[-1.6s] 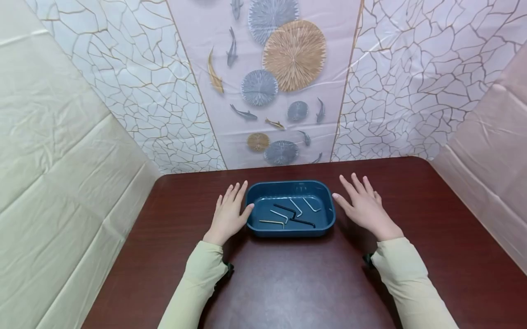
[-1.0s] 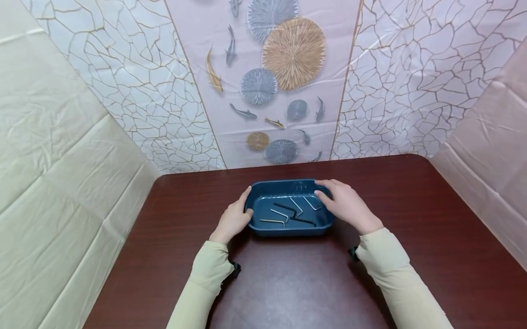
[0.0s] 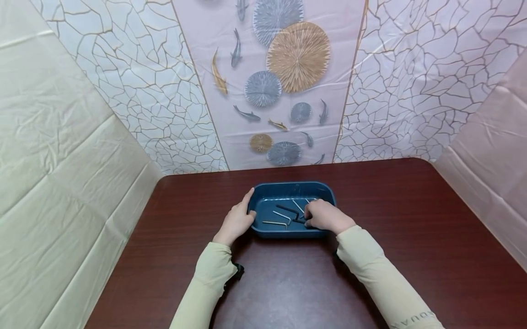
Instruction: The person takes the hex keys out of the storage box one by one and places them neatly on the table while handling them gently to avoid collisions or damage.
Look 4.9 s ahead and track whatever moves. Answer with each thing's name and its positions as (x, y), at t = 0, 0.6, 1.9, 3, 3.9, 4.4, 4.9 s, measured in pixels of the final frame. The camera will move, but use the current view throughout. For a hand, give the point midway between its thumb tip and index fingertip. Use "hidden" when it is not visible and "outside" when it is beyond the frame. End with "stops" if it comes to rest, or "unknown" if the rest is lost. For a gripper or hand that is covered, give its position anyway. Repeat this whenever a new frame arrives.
long black hex key: (304, 223) (303, 223) (304, 219) (306, 205) (287, 229) (284, 250) (284, 258)
right hand: (310, 221) (311, 223) (311, 220) (310, 203) (293, 228) (289, 248) (290, 256)

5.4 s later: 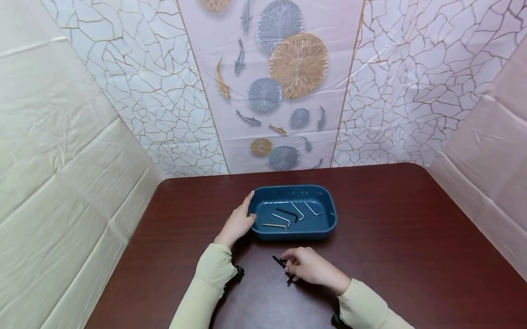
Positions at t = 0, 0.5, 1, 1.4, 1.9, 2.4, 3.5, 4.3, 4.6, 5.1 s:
right hand: (289, 263) (288, 265) (287, 260) (288, 258) (288, 259) (287, 256) (300, 204) (300, 194) (299, 198) (301, 204)

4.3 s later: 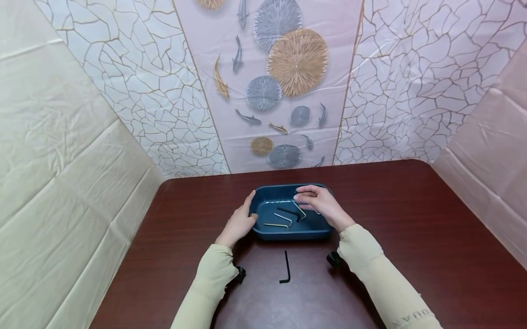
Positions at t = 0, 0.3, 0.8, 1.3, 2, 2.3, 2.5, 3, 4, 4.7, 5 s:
right hand: (301, 193) (300, 197) (303, 204) (306, 212) (308, 216) (308, 218) (309, 217) (306, 214) (301, 212) (302, 206) (302, 204)

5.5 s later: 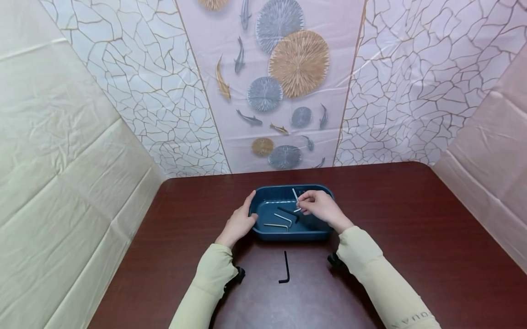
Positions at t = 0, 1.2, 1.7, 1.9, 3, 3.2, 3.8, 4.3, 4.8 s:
silver hex key: (296, 197) (309, 227) (305, 248) (305, 254) (302, 265) stops
right hand: (303, 202) (314, 230) (312, 244) (311, 250) (305, 262) stops

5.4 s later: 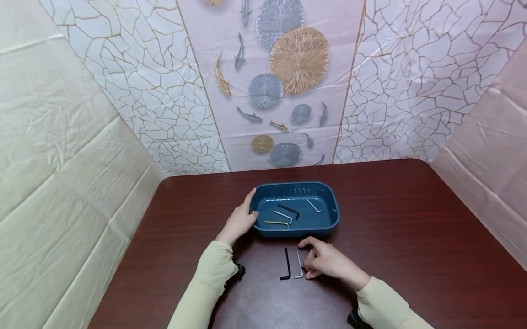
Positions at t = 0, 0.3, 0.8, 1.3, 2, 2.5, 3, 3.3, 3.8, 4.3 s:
right hand: (306, 255) (308, 245) (311, 222) (303, 212) (301, 205) (299, 205) (295, 207) stops

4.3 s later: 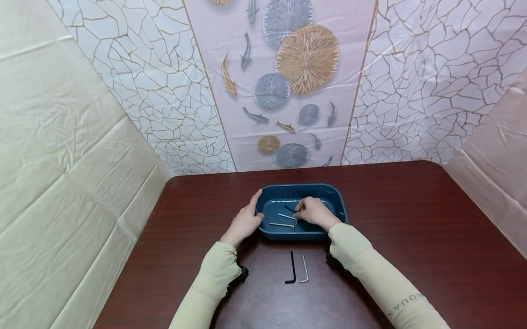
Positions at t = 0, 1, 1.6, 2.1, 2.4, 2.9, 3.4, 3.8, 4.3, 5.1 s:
short black hex key: (292, 210) (292, 213) (293, 213) (293, 214) (295, 214) (295, 216) (299, 209) (305, 208) (311, 213) (320, 236)
right hand: (300, 213) (302, 217) (303, 216) (301, 214) (302, 214) (303, 217) (304, 210) (309, 208) (316, 213) (325, 238)

